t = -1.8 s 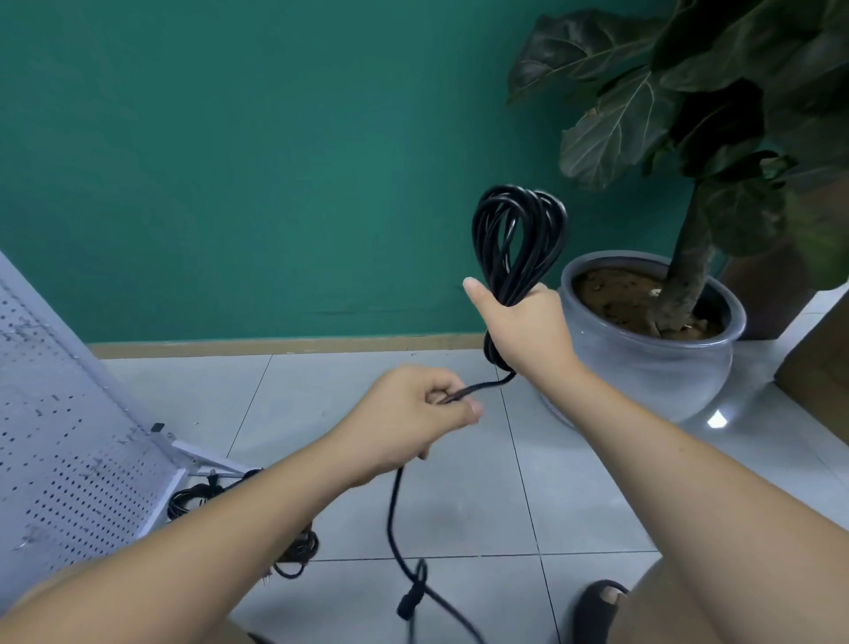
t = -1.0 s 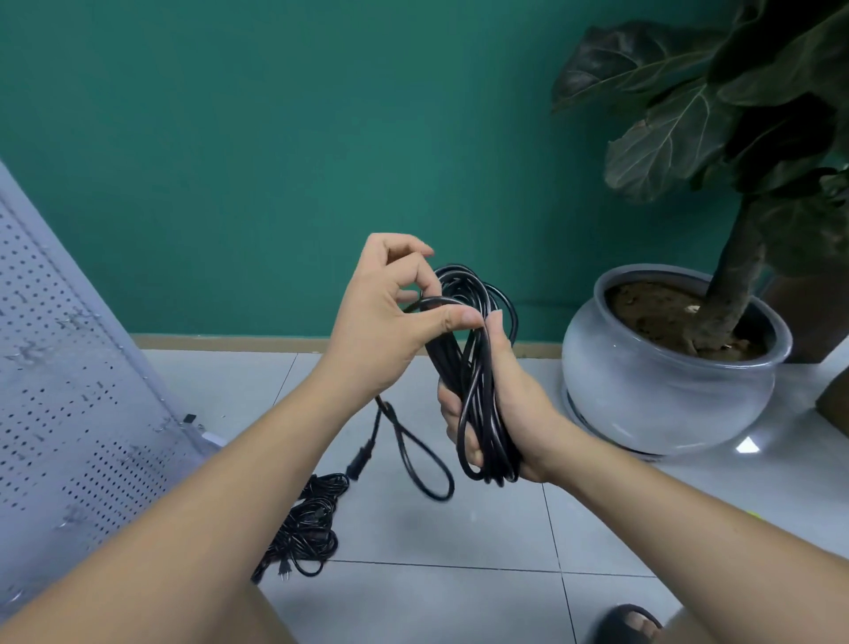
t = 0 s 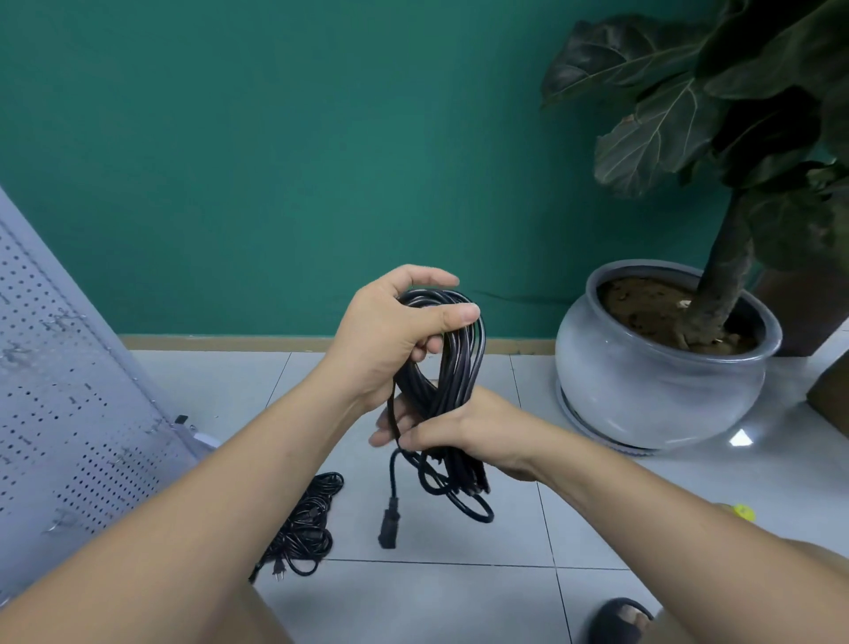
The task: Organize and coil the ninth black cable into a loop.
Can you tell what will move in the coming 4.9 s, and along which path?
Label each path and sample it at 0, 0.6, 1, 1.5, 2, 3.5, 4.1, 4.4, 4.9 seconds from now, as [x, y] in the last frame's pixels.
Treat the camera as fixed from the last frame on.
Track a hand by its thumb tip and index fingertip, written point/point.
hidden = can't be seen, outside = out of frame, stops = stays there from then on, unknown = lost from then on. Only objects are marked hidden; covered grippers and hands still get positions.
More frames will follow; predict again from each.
black power cable: [447, 392] [496, 343] [529, 326] [552, 315] [539, 318] [565, 314] [489, 359] [440, 424] [468, 351]
left hand: [472, 316]/[454, 291] [447, 322]/[468, 330] [474, 401]/[473, 396] [408, 405]/[399, 410] [517, 451]/[525, 395] [526, 399]/[523, 343] [447, 363]/[437, 365] [448, 366]/[435, 354] [425, 356]/[425, 363]
right hand: [409, 443]/[403, 435] [449, 361]/[466, 367] [478, 340]/[508, 363] [499, 326]/[529, 344] [486, 326]/[514, 344] [517, 299]/[528, 337] [469, 383]/[489, 386] [437, 455]/[461, 451] [480, 400]/[494, 389]

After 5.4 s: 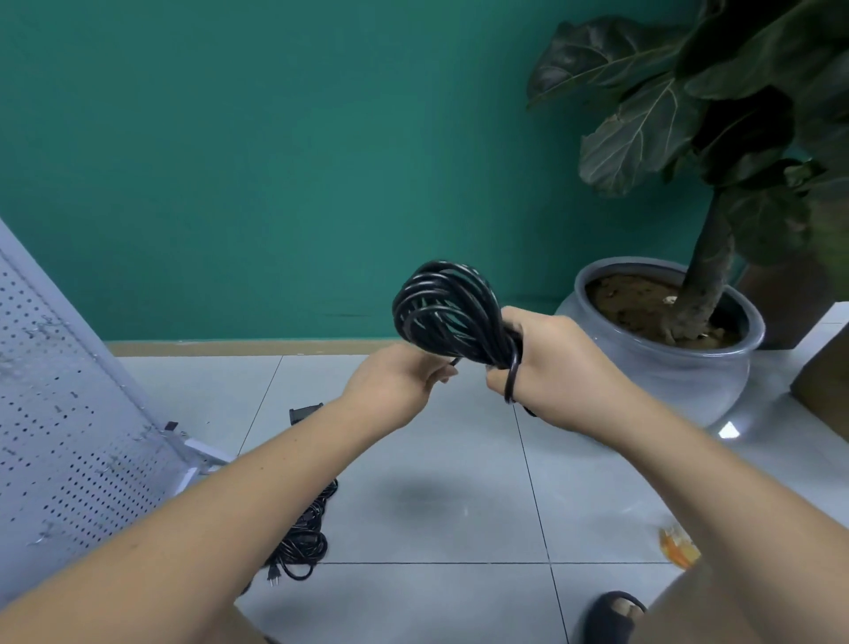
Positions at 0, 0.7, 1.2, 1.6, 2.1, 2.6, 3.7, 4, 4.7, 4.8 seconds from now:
black power cable: [478, 335] [480, 334] [481, 341] [479, 346] [490, 327] [406, 435] [463, 341] [455, 336] [448, 329] [447, 328]
left hand: [438, 364]/[446, 377] [498, 365]/[484, 362] [477, 353]/[466, 365] [484, 363]/[464, 385] [471, 379]/[449, 389] [440, 371]/[432, 362] [472, 392]/[495, 381] [457, 367]/[475, 362] [456, 324]/[435, 369] [454, 321]/[404, 362]
right hand: [503, 373]/[508, 360] [491, 367]/[479, 339] [486, 386]/[467, 342] [465, 387]/[475, 357] [500, 344]/[510, 333] [434, 464]/[435, 444] [487, 366]/[504, 347] [472, 369]/[492, 346] [463, 357]/[484, 338] [460, 359]/[481, 338]

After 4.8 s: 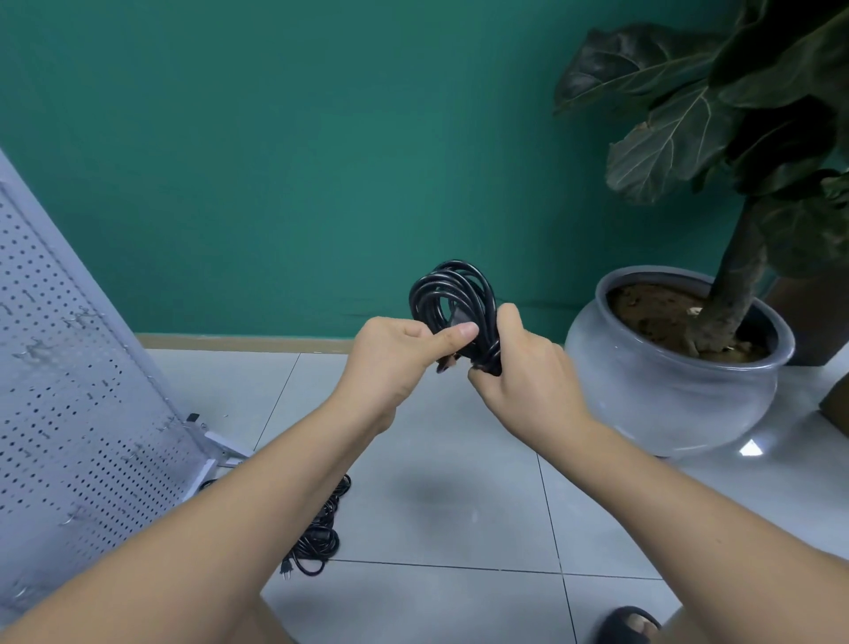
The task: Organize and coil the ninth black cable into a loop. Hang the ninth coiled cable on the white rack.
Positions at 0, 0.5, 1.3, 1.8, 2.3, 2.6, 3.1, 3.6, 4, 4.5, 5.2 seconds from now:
black power cable: [471, 332] [459, 350] [470, 351] [504, 348] [499, 363] [483, 327] [453, 325] [433, 354] [279, 368] [208, 449] [208, 436]
left hand: [479, 326]/[428, 364] [474, 345]/[458, 318] [468, 329]/[451, 329] [491, 350]/[481, 330] [482, 355]/[486, 362] [471, 327]/[450, 362] [457, 327]/[445, 377] [414, 359]/[420, 359] [248, 333]/[263, 350] [167, 441]/[173, 455] [193, 436]/[196, 455]
right hand: [482, 363]/[504, 343] [456, 389]/[481, 362] [465, 339]/[474, 347] [506, 326]/[507, 329] [474, 366]/[478, 345] [480, 356]/[488, 319] [460, 357]/[475, 304] [421, 307]/[432, 349] [292, 348]/[302, 352] [206, 430]/[217, 423] [212, 423]/[219, 419]

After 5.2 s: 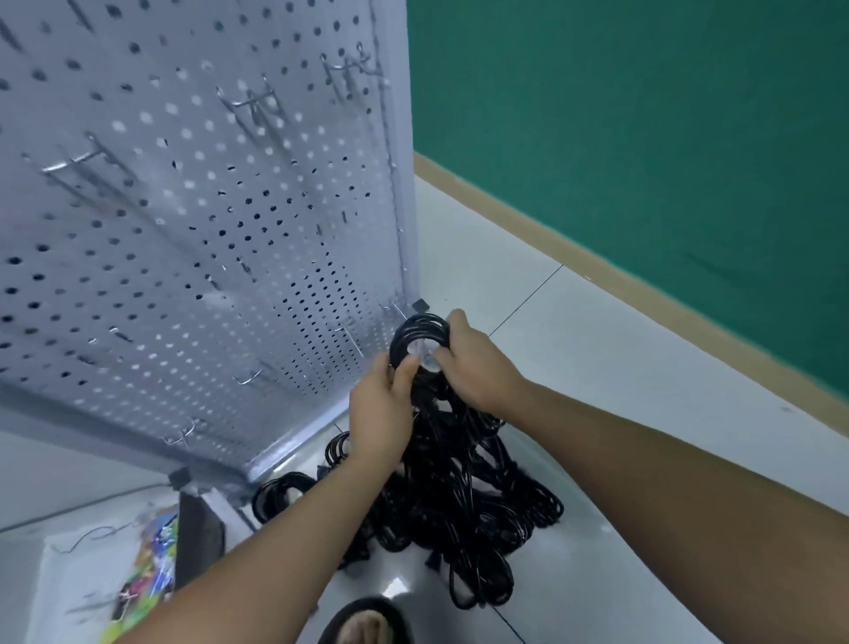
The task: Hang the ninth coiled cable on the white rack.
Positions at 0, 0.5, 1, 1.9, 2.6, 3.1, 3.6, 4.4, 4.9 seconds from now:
black power cable: [430, 365] [410, 344] stops
coiled black cable: hidden hidden hidden [429, 527] [389, 435] [362, 372] [360, 360] stops
coiled black cable: hidden hidden hidden hidden hidden hidden hidden [439, 484] [419, 464]
left hand: [414, 354]/[405, 384] [387, 332]/[390, 347] [384, 395]/[381, 385] [423, 550]/[405, 511] [383, 433]/[356, 402] [353, 367]/[329, 349] [361, 415]/[334, 406] [420, 489]/[420, 463] [391, 461]/[394, 432]
right hand: [442, 345]/[453, 344] [411, 326]/[439, 334] [442, 388]/[456, 395] [437, 552]/[446, 505] [396, 424]/[399, 424] [366, 362]/[374, 363] [433, 412]/[427, 411] [452, 508]/[467, 493] [438, 466]/[428, 439]

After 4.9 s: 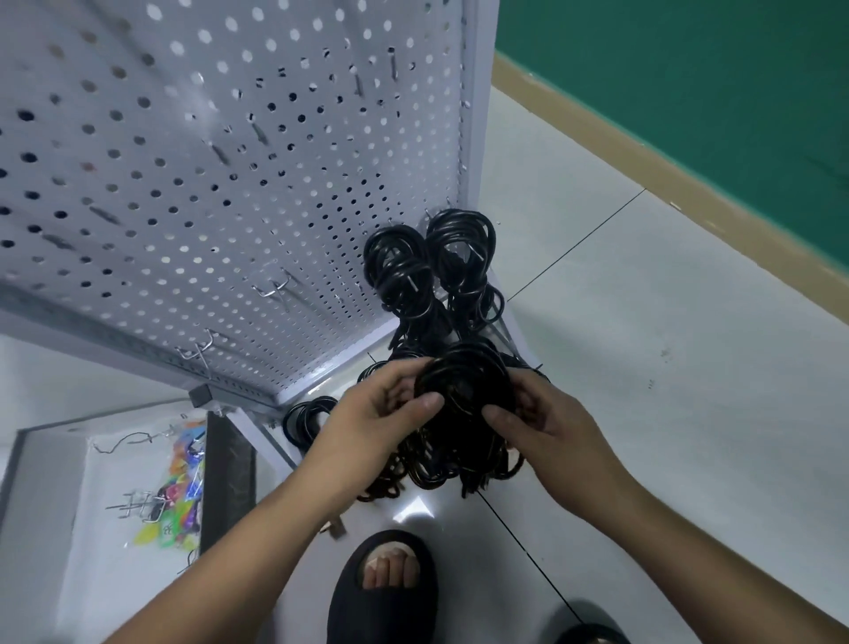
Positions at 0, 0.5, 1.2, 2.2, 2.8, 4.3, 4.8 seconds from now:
coiled black cable: [467, 405] [309, 359] [289, 317] stops
coiled black cable: [573, 436] [573, 436] hidden [539, 408] [481, 434] [239, 375] [239, 375]
left hand: [435, 398]/[439, 365] [270, 364]/[254, 343] [259, 310]/[239, 313] [512, 430]/[485, 414] [437, 414]/[438, 398] [222, 421]/[212, 435] [342, 474]/[335, 475]
right hand: [490, 409]/[480, 377] [355, 357]/[334, 321] [330, 315]/[335, 327] [536, 404]/[557, 396] [489, 425]/[497, 414] [305, 404]/[304, 400] [371, 457]/[374, 448]

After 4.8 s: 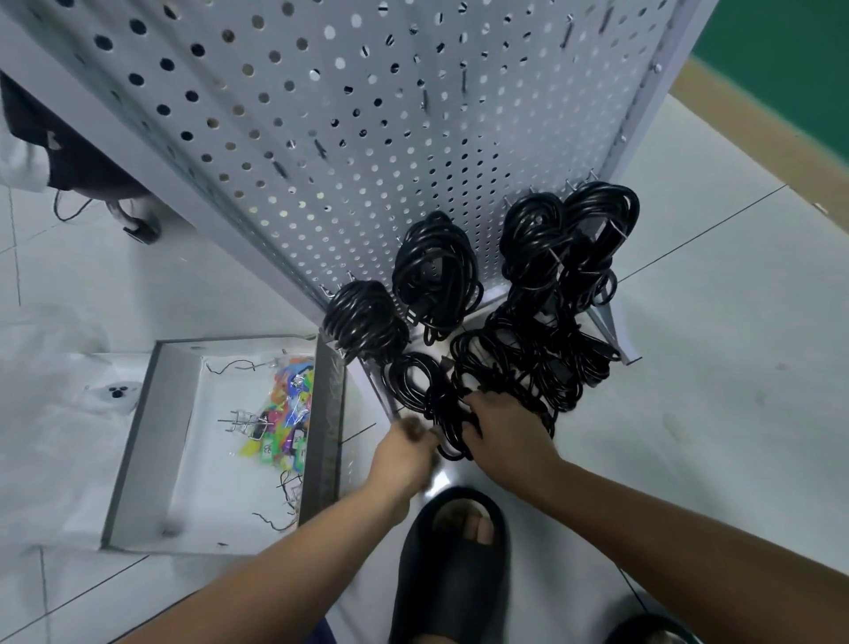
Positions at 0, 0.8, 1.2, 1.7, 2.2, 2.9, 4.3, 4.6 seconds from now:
thick coiled black cable: [435, 402] [468, 431] [448, 376] [13, 86] [175, 169] [165, 101] stops
small coiled black cable: hidden hidden hidden hidden hidden hidden [521, 442] [582, 282]
left hand: [434, 430]/[423, 430] [468, 478]/[455, 463] [439, 426]/[430, 436] unknown
right hand: [467, 420]/[467, 412] [465, 449]/[495, 466] [458, 427]/[510, 448] [27, 277]/[211, 255] [147, 225]/[293, 249] [495, 324]/[506, 350] [529, 402]/[527, 428] [604, 205]/[587, 250]

